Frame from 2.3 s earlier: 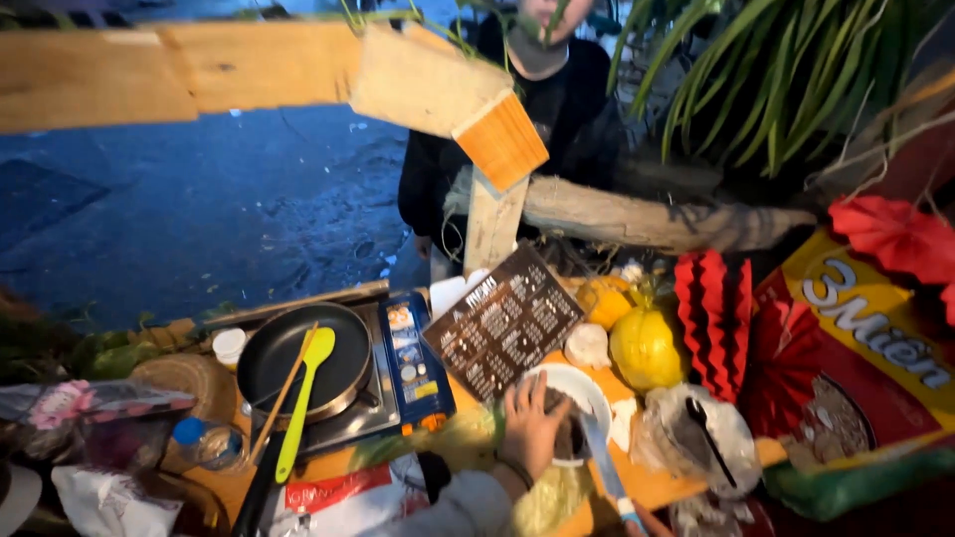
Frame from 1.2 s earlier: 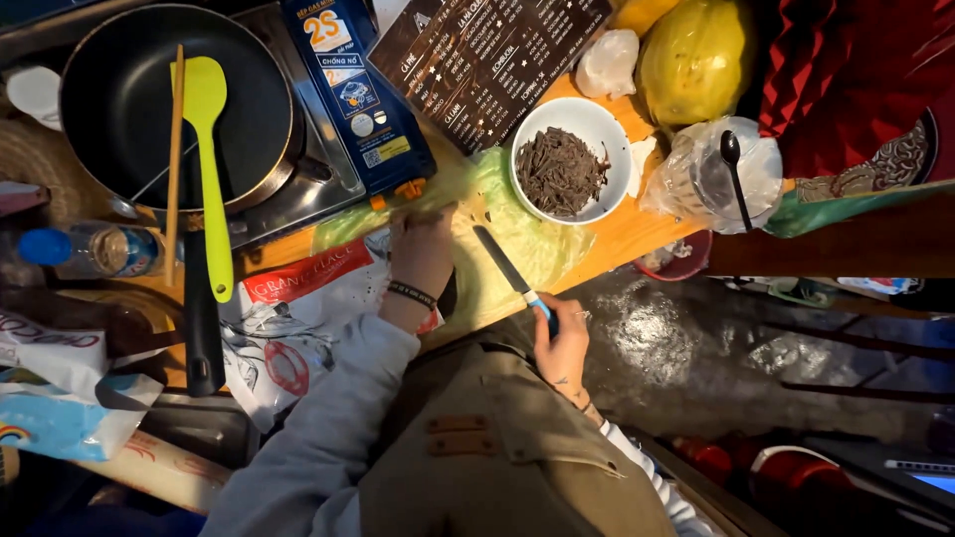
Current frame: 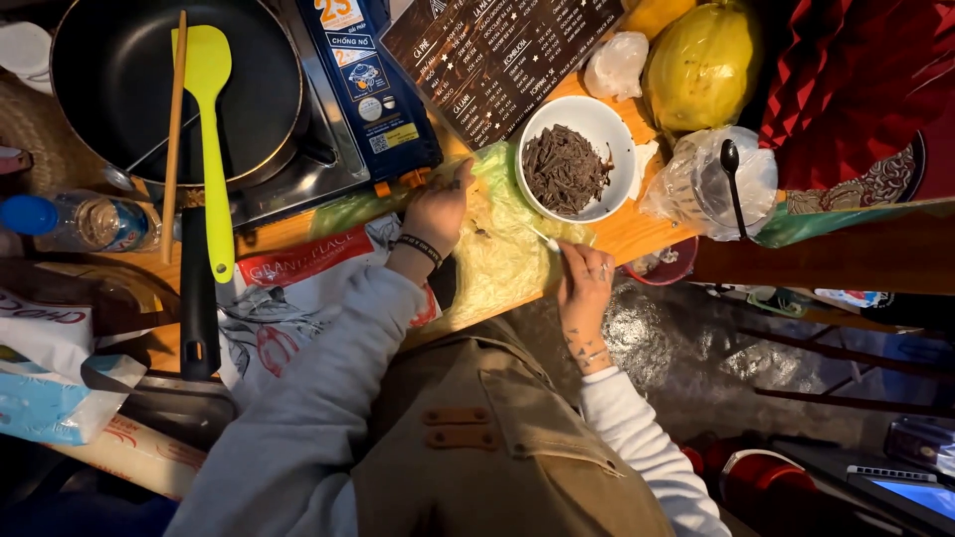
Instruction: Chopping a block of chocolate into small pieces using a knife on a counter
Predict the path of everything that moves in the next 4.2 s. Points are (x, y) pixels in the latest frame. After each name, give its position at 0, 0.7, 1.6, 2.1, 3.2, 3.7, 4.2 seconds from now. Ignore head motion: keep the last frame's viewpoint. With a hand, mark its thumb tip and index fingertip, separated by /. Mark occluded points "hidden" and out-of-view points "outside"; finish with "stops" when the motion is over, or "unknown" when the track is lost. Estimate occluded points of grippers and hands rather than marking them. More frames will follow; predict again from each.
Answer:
blue-handled knife: (537, 234) (528, 246) (524, 251) (529, 270) (516, 282) (617, 209) (621, 224)
left hand: (443, 216)/(463, 161) (445, 216)/(466, 157) (441, 216)/(467, 163) (500, 267)/(458, 224) (547, 276)/(485, 222) (576, 173)/(566, 148) (546, 167)/(573, 128)
right hand: (565, 259)/(560, 245) (554, 267)/(550, 258) (552, 271)/(548, 261) (551, 292)/(552, 278) (534, 312)/(537, 298) (636, 255)/(641, 236) (635, 265)/(643, 251)

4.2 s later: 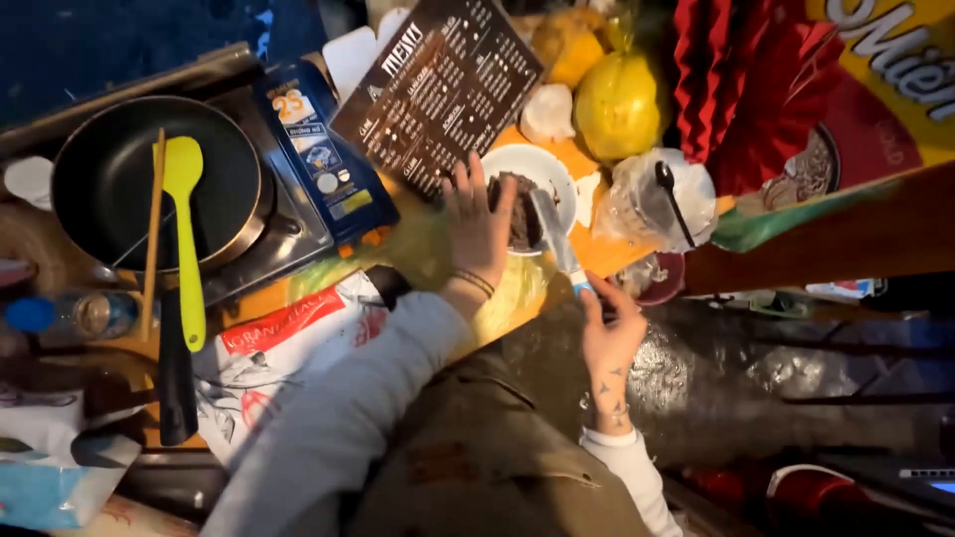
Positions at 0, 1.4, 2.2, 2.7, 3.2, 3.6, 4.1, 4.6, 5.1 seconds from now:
blue-handled knife: (564, 254) (496, 318) (449, 329) (438, 306) (439, 304) (442, 306) (471, 315) (488, 296) (487, 305)
chocolate block in red and white wrapper: (298, 355) (318, 373) (324, 354) (318, 354) (315, 355) (319, 359) (338, 358) (359, 341) (350, 343)
left hand: (494, 213)/(510, 176) (394, 354)/(362, 307) (378, 304)/(342, 281) (381, 275)/(341, 292) (380, 268)/(340, 289) (387, 303)/(325, 277) (404, 315)/(385, 285) (421, 301)/(397, 258) (437, 383)/(389, 267)
right hand: (584, 289)/(588, 275) (526, 343)/(522, 324) (410, 376)/(453, 392) (408, 358)/(439, 367) (408, 358)/(438, 364) (415, 361)/(443, 364) (436, 366)/(465, 375) (449, 336)/(476, 351) (447, 346)/(474, 357)

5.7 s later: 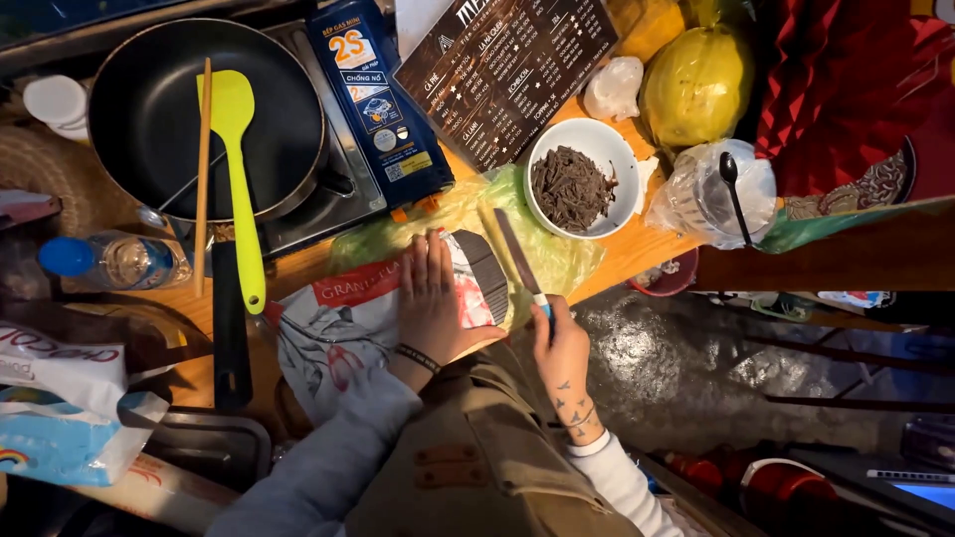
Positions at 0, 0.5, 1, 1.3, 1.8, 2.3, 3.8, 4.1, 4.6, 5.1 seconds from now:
chocolate block in red and white wrapper: (391, 313) (389, 306) (392, 301) (391, 298) (392, 292) (388, 291) (397, 291) stops
left hand: (506, 344)/(447, 242) (494, 278)/(484, 226) (507, 289)/(494, 227) (504, 291)/(495, 227) (492, 291)/(495, 223) (485, 291)/(493, 224) stops
right hand: (535, 310)/(541, 310) (526, 295)/(540, 297) (524, 292)/(540, 296) (520, 291)/(539, 300) (518, 289)/(538, 293) (516, 289)/(536, 291) (514, 289)/(533, 289) (519, 295)/(535, 288) (511, 292)/(531, 292) (510, 294)/(528, 290)

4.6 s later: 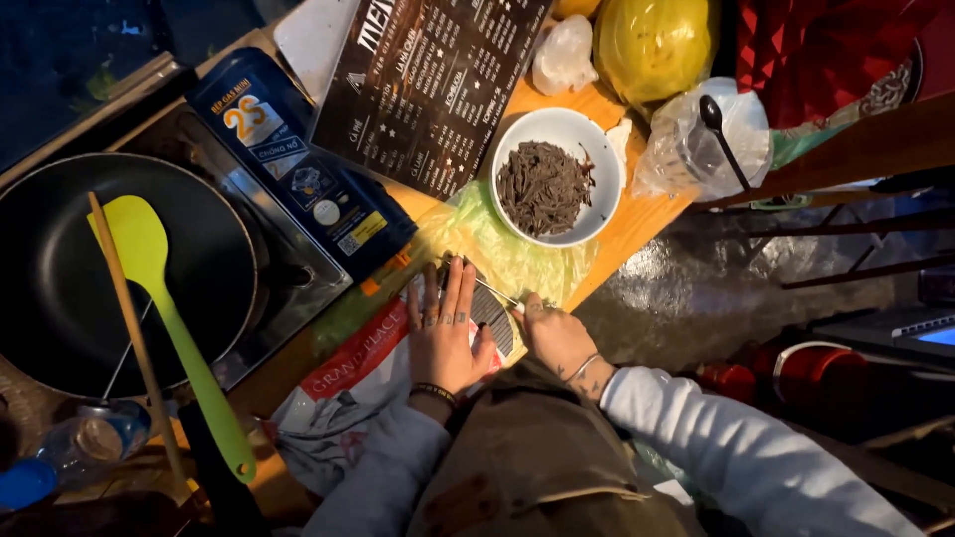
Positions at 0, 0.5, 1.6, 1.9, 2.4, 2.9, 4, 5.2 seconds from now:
left hand: (483, 329)/(472, 266) (481, 328)/(469, 267) (484, 325)/(463, 267) (477, 327)/(447, 270) (476, 328)/(452, 272) (483, 332)/(466, 274) (489, 341)/(494, 277) (486, 337)/(490, 274)
right hand: (511, 316)/(531, 307) (511, 319)/(528, 306) (511, 316)/(526, 305) (516, 310)/(530, 303) (536, 346)/(547, 340) (533, 347)/(548, 343) (522, 336)/(539, 336) (519, 336)/(536, 335)

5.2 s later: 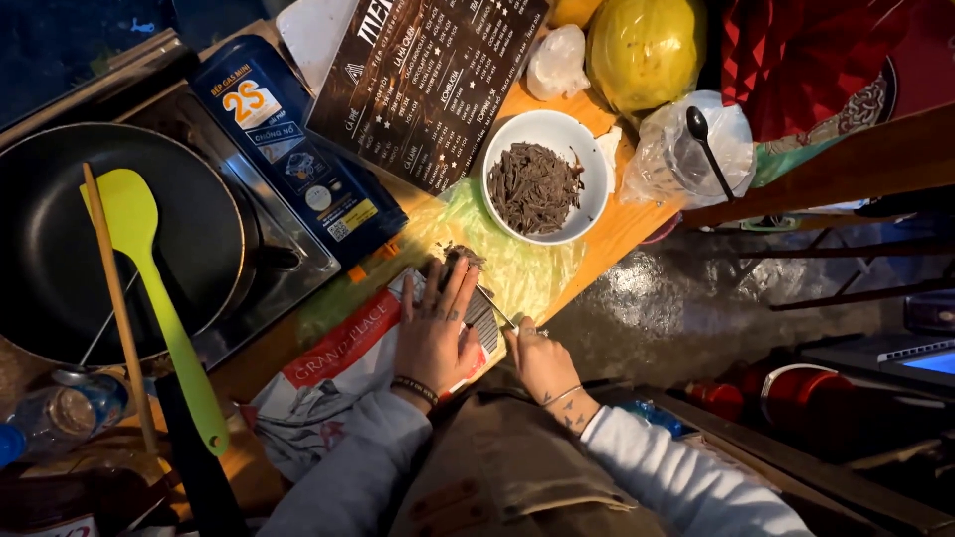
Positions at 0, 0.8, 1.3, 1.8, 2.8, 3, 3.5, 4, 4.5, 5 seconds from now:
blue-handled knife: (500, 315) (497, 311) (493, 308) (494, 296) (483, 271) (484, 266) (480, 265) (483, 267) (485, 271) (491, 286)
chocolate block in red and white wrapper: (370, 364) (372, 367) (375, 368) (374, 371) (398, 325) (399, 324) (391, 317) (390, 317) (384, 327) (368, 380)
left hand: (472, 332)/(477, 268) (472, 329)/(474, 267) (472, 330)/(473, 268) (473, 332)/(458, 268) (442, 295)/(426, 268) (433, 295)/(427, 268) (421, 287)/(430, 263) (422, 294)/(421, 264) (429, 310)/(406, 266) (480, 369)/(412, 277)
right hand: (505, 335)/(522, 336) (502, 336)/(520, 332) (499, 333)/(517, 329) (506, 323)/(522, 326) (491, 298)/(507, 305) (498, 303)/(508, 298) (490, 306)/(500, 296) (488, 306)/(506, 300) (492, 309)/(512, 306) (502, 321)/(512, 317)

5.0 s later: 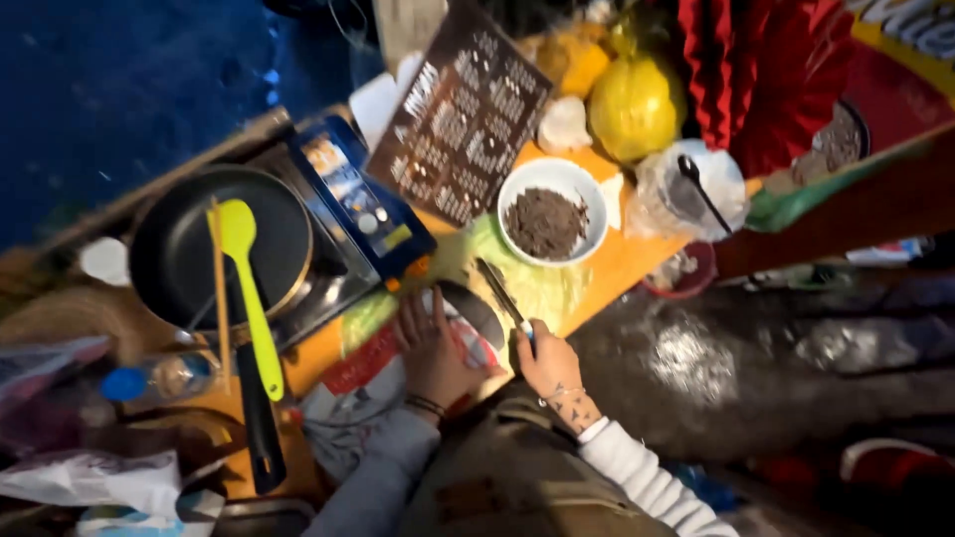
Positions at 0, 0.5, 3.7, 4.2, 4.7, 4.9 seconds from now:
blue-handled knife: (509, 306) (511, 328) hidden hidden hidden hidden
chocolate block in red and white wrapper: (395, 376) (399, 370) hidden hidden (436, 322) (433, 320)
left hand: (496, 378)/(437, 288) (486, 322)/(495, 277) unknown
right hand: (518, 337)/(528, 336) (518, 352)/(531, 361) unknown

